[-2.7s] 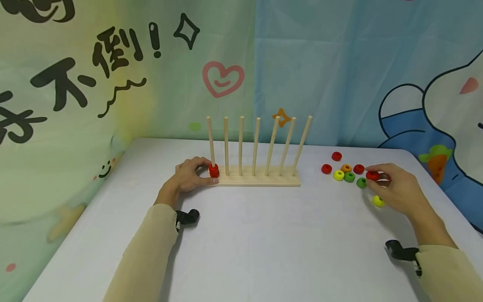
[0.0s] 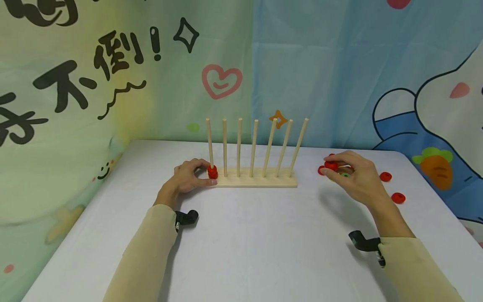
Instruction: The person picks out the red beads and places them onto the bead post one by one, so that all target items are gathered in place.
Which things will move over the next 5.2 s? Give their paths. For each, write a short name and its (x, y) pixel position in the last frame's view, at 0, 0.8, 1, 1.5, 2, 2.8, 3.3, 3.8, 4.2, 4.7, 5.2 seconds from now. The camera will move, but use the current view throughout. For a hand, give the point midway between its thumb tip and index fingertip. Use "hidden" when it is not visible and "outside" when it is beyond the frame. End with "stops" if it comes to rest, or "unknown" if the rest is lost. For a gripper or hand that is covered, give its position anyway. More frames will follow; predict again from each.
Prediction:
red wooden bead: (331, 166) (313, 163) (308, 162) (295, 160) (283, 149) (266, 144) (252, 141) (240, 140) (233, 137) (221, 133) (217, 124)
right hand: (327, 166) (309, 163) (304, 163) (293, 162) (282, 152) (264, 147) (254, 146) (243, 143) (235, 141) (225, 137) (218, 127)

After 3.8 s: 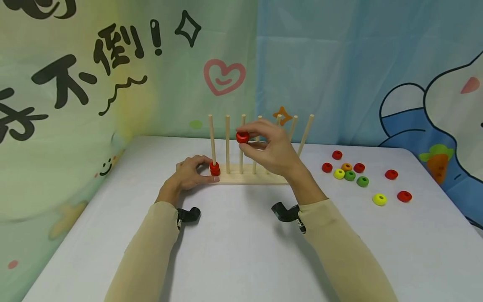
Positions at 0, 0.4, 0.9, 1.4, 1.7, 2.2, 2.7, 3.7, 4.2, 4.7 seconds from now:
red wooden bead: (242, 137) (235, 134) (224, 130) (219, 121) (217, 117) (211, 112) (210, 133) (215, 162) stops
right hand: (245, 141) (238, 138) (227, 134) (220, 123) (219, 119) (213, 115) (210, 116) (217, 133) (235, 152) (252, 160)

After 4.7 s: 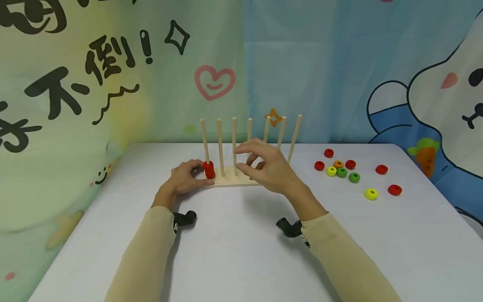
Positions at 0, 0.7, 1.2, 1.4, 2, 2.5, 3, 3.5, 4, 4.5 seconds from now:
right hand: (243, 161) (273, 165) (290, 167) (298, 168) (319, 165) (330, 165) (346, 167) (363, 170) (371, 173) (382, 176)

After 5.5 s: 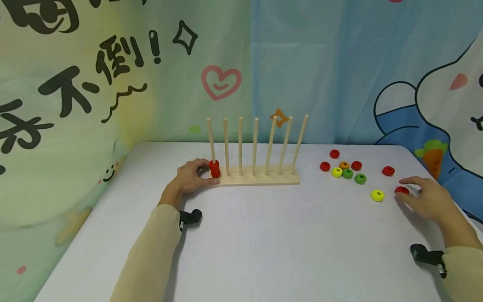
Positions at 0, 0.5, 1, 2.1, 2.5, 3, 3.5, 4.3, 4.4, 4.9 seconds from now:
red wooden bead: (402, 191) (400, 192) (399, 189) (387, 170) (375, 169) (355, 165) (343, 165) (325, 158) (322, 157) (310, 155)
right hand: (402, 189) (401, 192) (397, 187) (384, 170) (372, 168) (352, 165) (340, 165) (321, 159) (319, 158) (307, 157)

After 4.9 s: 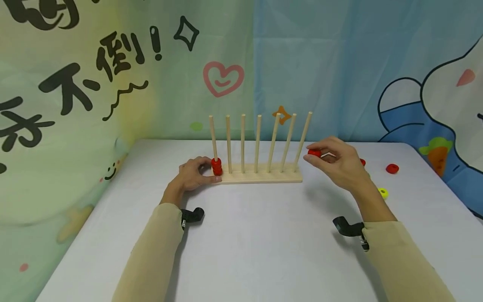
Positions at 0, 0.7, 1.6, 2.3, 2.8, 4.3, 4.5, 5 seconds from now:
red wooden bead: (314, 153) (298, 149) (274, 146) (253, 143) (237, 141) (210, 119) (205, 118) (210, 116)
right hand: (311, 155) (295, 153) (275, 151) (255, 148) (244, 144) (216, 121) (212, 120) (213, 117)

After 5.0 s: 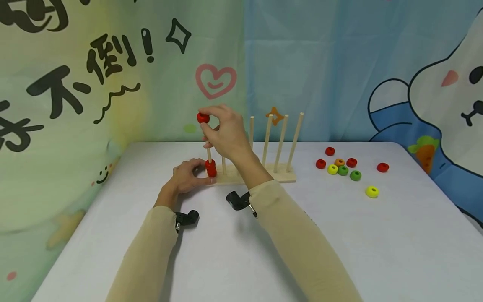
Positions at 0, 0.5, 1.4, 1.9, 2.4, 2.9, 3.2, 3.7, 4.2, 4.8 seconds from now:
red wooden bead: (203, 117) (209, 158) stops
right hand: (206, 119) (208, 124) (230, 151) (252, 160) (273, 163) (291, 162) (300, 160) (306, 166) (316, 168) (324, 165)

